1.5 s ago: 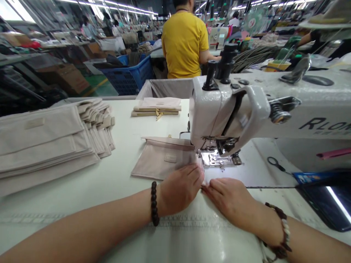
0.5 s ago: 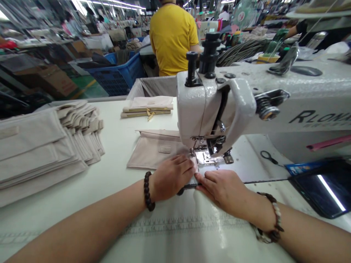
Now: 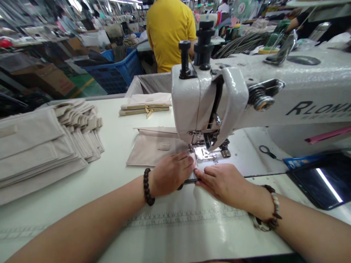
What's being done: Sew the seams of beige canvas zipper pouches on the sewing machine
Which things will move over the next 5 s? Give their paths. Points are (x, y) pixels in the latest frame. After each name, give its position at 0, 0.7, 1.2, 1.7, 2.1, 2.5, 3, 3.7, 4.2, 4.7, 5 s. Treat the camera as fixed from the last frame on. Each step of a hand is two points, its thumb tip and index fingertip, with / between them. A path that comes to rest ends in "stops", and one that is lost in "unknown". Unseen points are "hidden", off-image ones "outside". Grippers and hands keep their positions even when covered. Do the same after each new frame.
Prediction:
beige canvas zipper pouch: (159, 147) (158, 147) (158, 140) (157, 136) (157, 136) (154, 173) (183, 209) (177, 200) stops
left hand: (194, 170)/(194, 169) (191, 170)/(194, 167) (192, 160)/(193, 159) (191, 150)/(190, 155) (192, 150)/(192, 153) (181, 158)/(186, 152) (195, 195)/(198, 167) (177, 241)/(194, 220) outside/(210, 249) (194, 261)/(206, 245) outside/(208, 249)
right hand: (197, 183)/(196, 174) (199, 180)/(195, 168) (197, 180)/(195, 163) (196, 179)/(196, 164) (197, 178)/(196, 164) (204, 166)/(202, 163) (203, 174)/(200, 170) outside/(212, 248) outside outside outside

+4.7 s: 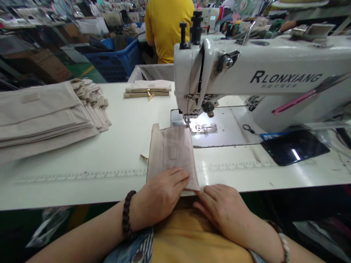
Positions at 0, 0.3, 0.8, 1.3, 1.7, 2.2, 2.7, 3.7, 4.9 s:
beige canvas zipper pouch: (173, 157) (173, 157) (172, 158) (173, 159) (172, 158) (170, 155) (170, 148) (169, 120) (167, 105)
left hand: (183, 186)/(193, 181) (187, 188)/(194, 185) (190, 196)/(189, 195) (191, 189)/(189, 189) (190, 192)/(188, 193) (190, 192)/(188, 193) (188, 180)/(184, 187) (184, 140)/(183, 141) (176, 129)/(174, 125)
right hand: (196, 202)/(198, 201) (196, 204)/(197, 199) (201, 201)/(197, 199) (208, 197)/(200, 190) (206, 197)/(200, 192) (206, 195)/(198, 187) (197, 181)/(200, 189) (191, 139)/(191, 141) (191, 137)/(191, 139)

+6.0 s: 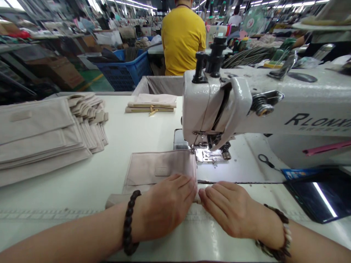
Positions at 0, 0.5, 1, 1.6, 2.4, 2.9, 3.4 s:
beige canvas zipper pouch: (160, 174) (163, 158) (162, 146) (163, 150) (163, 145) stops
left hand: (189, 197)/(198, 189) (190, 174)/(195, 171) (189, 162)/(193, 162) (187, 168)/(194, 163) (187, 163)/(192, 158) (187, 162)/(193, 157) (188, 165)/(191, 161)
right hand: (207, 205)/(204, 204) (200, 175)/(202, 182) (203, 163)/(204, 163) (197, 178)/(197, 169) (199, 167)/(196, 157) (199, 167)/(196, 157) (198, 168)/(197, 162)

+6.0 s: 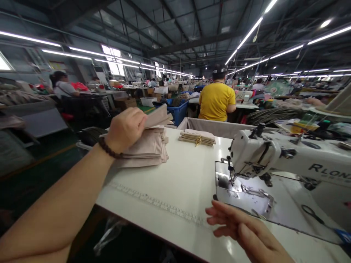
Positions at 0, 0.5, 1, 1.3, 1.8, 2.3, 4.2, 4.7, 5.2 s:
beige canvas zipper pouch: (151, 121) (206, 223) (239, 237) (216, 244) (217, 227) (215, 225) hidden (206, 212) (205, 207)
left hand: (146, 118)/(146, 122) (201, 238)/(203, 188) (217, 236)/(211, 222) (238, 240)/(241, 209) (257, 206)/(249, 205) (255, 202)/(245, 203) unknown

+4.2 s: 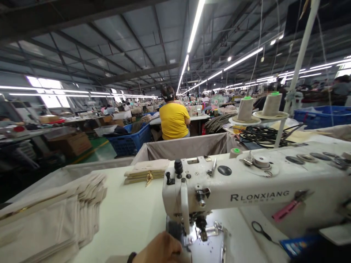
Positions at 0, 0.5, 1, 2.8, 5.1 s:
beige canvas zipper pouch: hidden outside outside (157, 262) (163, 260)

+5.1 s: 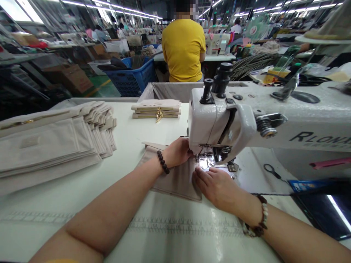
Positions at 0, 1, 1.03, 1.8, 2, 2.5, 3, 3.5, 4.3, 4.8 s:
beige canvas zipper pouch: (174, 175) (172, 171) (172, 171) (172, 171) (167, 165) stops
metal swing-away seam guide: hidden hidden hidden hidden (231, 184) (212, 165) (217, 165) stops
right hand: (201, 182)/(195, 178) (201, 179)/(196, 176) (202, 180)/(196, 176) (203, 179)/(198, 177) (230, 194)/(220, 176) (208, 169)/(214, 165) (205, 195)/(206, 196) (205, 198)/(206, 198) (208, 196)/(205, 192) (209, 200)/(212, 199)

